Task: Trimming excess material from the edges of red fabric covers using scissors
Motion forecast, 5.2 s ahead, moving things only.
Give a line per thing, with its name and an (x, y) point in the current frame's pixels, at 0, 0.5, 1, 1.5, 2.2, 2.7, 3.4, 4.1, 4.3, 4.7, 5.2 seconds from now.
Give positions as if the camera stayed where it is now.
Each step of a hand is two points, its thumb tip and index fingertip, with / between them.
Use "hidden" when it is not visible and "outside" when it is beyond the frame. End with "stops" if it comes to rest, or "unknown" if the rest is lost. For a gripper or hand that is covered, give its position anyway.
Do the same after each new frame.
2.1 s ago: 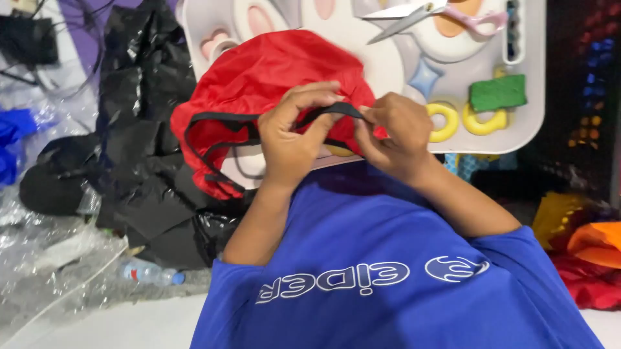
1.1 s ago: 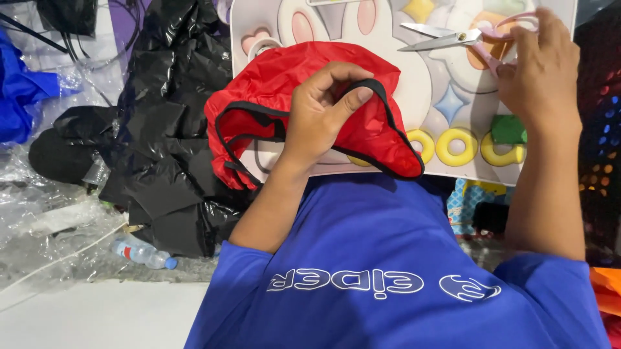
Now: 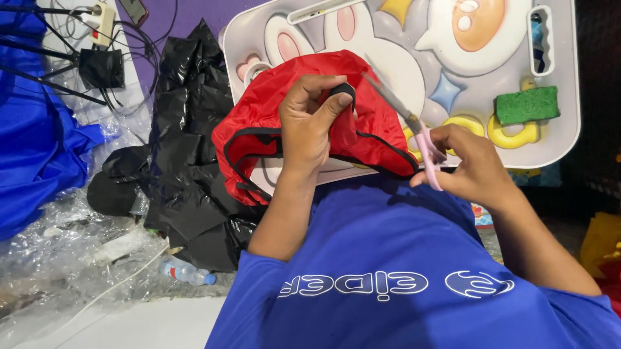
red fabric cover with black trim: (309, 118) (306, 121) (301, 123) (298, 124) (297, 124) (296, 123) (298, 122) (302, 121) stops
pink-handled scissors: (415, 126) (405, 136) (416, 121) (425, 127) (402, 141) (408, 141) (431, 94) (404, 65) (399, 49) (376, 54) (406, 49)
left hand: (348, 95)/(338, 81) (346, 101)/(333, 89) (340, 101)/(329, 90) (333, 104)/(321, 95) (326, 92)/(313, 92) (330, 104)/(316, 106) (344, 109)/(336, 105) (358, 120)/(341, 111) (364, 122)/(348, 115) stops
right hand: (410, 185)/(423, 146) (407, 184)/(424, 154) (411, 173)/(424, 150) (417, 181)/(442, 153) (408, 188)/(424, 164) (417, 184)/(445, 170) (397, 139)/(426, 123) (370, 126)/(396, 108) (367, 120)/(396, 104) (369, 116)/(384, 110) (377, 106)/(400, 99)

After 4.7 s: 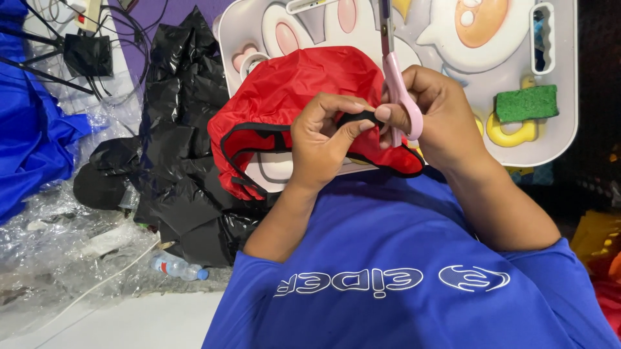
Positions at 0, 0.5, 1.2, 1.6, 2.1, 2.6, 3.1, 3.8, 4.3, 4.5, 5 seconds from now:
red fabric cover with black trim: (309, 112) (308, 115) (299, 119) (299, 119) (297, 121) stops
pink-handled scissors: (387, 47) (419, 42) (424, 133) (423, 137) (434, 130) (415, 134) (411, 136) (416, 142) (417, 140) (417, 140) (474, 46)
left hand: (370, 122)/(357, 110) (367, 120)/(355, 109) (348, 104)/(335, 94) (345, 105)/(333, 94) (328, 95)/(319, 92) (318, 88)/(311, 92) (325, 90)/(313, 90) (332, 100)/(316, 97) (332, 100)/(318, 99) (333, 102)/(318, 100) (337, 107)/(344, 106)
right hand: (375, 111)/(390, 105) (383, 101)/(406, 95) (421, 167)/(455, 164) (423, 176)/(458, 164) (428, 182)/(456, 155) (415, 179)/(445, 166) (417, 173)/(445, 165) (425, 186)/(442, 164) (423, 189)/(446, 164) (424, 186)/(446, 165) (495, 86)/(508, 93)

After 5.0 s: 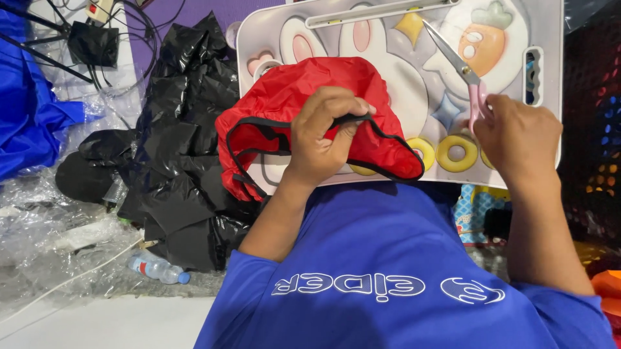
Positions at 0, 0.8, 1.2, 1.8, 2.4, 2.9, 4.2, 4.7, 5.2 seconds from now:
pink-handled scissors: (471, 78) (466, 54) stops
left hand: (353, 114)/(362, 111) (370, 123)/(373, 126) (386, 126)/(380, 137) (356, 116)/(356, 132) (354, 123)/(354, 142) (408, 145)/(408, 127) (402, 135)/(408, 127) (399, 135)/(401, 125) (400, 136)/(400, 130)
right hand: (487, 115)/(498, 122) (486, 85)/(493, 82) (389, 139)/(394, 128) (427, 130)/(426, 138) (428, 132)/(425, 143) (418, 137)/(426, 139) (418, 124)/(415, 129) (411, 124)/(407, 127) (419, 120)/(414, 132)

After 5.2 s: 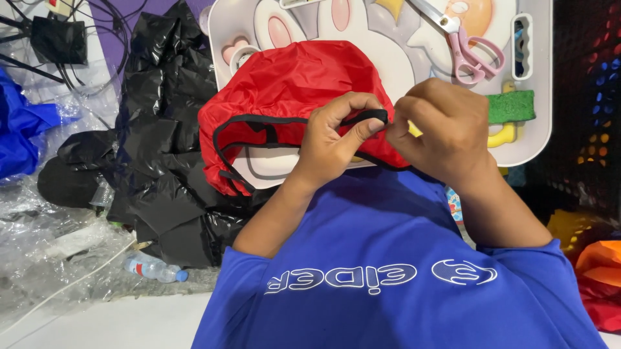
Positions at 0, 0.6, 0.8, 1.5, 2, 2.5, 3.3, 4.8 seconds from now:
red fabric cover with black trim: (299, 109) (298, 109) (299, 108) (291, 114) (284, 114) (277, 117) (275, 119) (278, 113)
pink-handled scissors: (450, 25) (450, 25) (450, 25) (452, 26) (443, 30) (427, 119) (442, 102) (438, 40)
left hand: (384, 121)/(384, 114) (380, 121)/(381, 114) (383, 122)/(384, 115) (360, 100)/(357, 90) (356, 100)/(351, 91) (346, 96)/(343, 87) (346, 108)/(339, 94) (336, 132)/(344, 130)
right hand: (404, 102)/(399, 114) (400, 106)/(392, 119) (402, 102)/(400, 113) (470, 68)/(474, 47) (466, 79)/(461, 70) (428, 174)/(442, 145) (450, 146)/(455, 125) (397, 123)/(400, 127)

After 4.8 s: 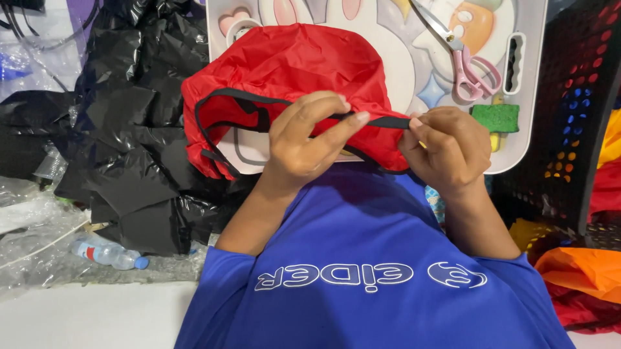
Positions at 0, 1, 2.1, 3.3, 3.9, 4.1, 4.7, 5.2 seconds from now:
red fabric cover with black trim: (293, 93) (285, 98) (298, 108) (288, 118) (290, 120) (289, 121) (291, 117) (295, 118)
left hand: (356, 119)/(365, 118) (347, 122)/(353, 128) (295, 109)/(286, 132) (331, 139)/(327, 137) (302, 125)/(311, 142) (307, 125)/(297, 143) (319, 111)/(312, 122) (296, 125)/(295, 138)
right hand: (411, 118)/(413, 124) (403, 127)/(403, 131) (432, 82)/(432, 90) (372, 120)/(369, 128) (396, 114)/(393, 123) (391, 112)/(388, 122) (382, 100)/(385, 117) (427, 110)/(419, 127)

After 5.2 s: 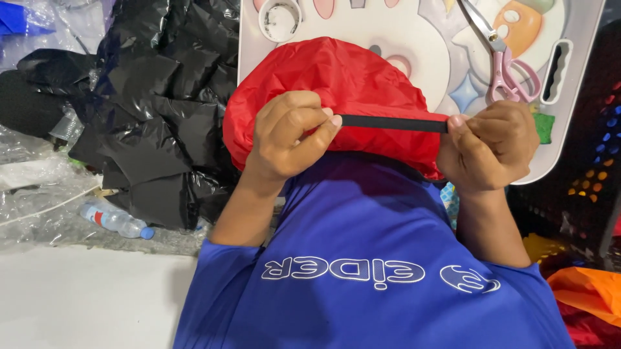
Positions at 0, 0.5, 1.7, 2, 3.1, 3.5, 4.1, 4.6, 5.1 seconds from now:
red fabric cover with black trim: (332, 103) (331, 102) (337, 108) (354, 102) (352, 90) (352, 91) (374, 90) (384, 79) (378, 85)
left hand: (333, 110)/(332, 123) (319, 105)/(319, 119) (367, 115)/(359, 131) (320, 99)/(326, 110) (298, 87)/(299, 106) (331, 90)/(330, 111) (355, 107)/(352, 122) (330, 111)/(329, 129) (325, 124)/(321, 137)
right hand: (470, 110)/(459, 127) (477, 111)/(470, 129) (398, 111)/(403, 124) (460, 104)/(451, 106) (490, 99)/(481, 111) (455, 91)/(456, 102) (370, 132)/(400, 116) (460, 111)/(450, 130) (482, 106)/(481, 133)

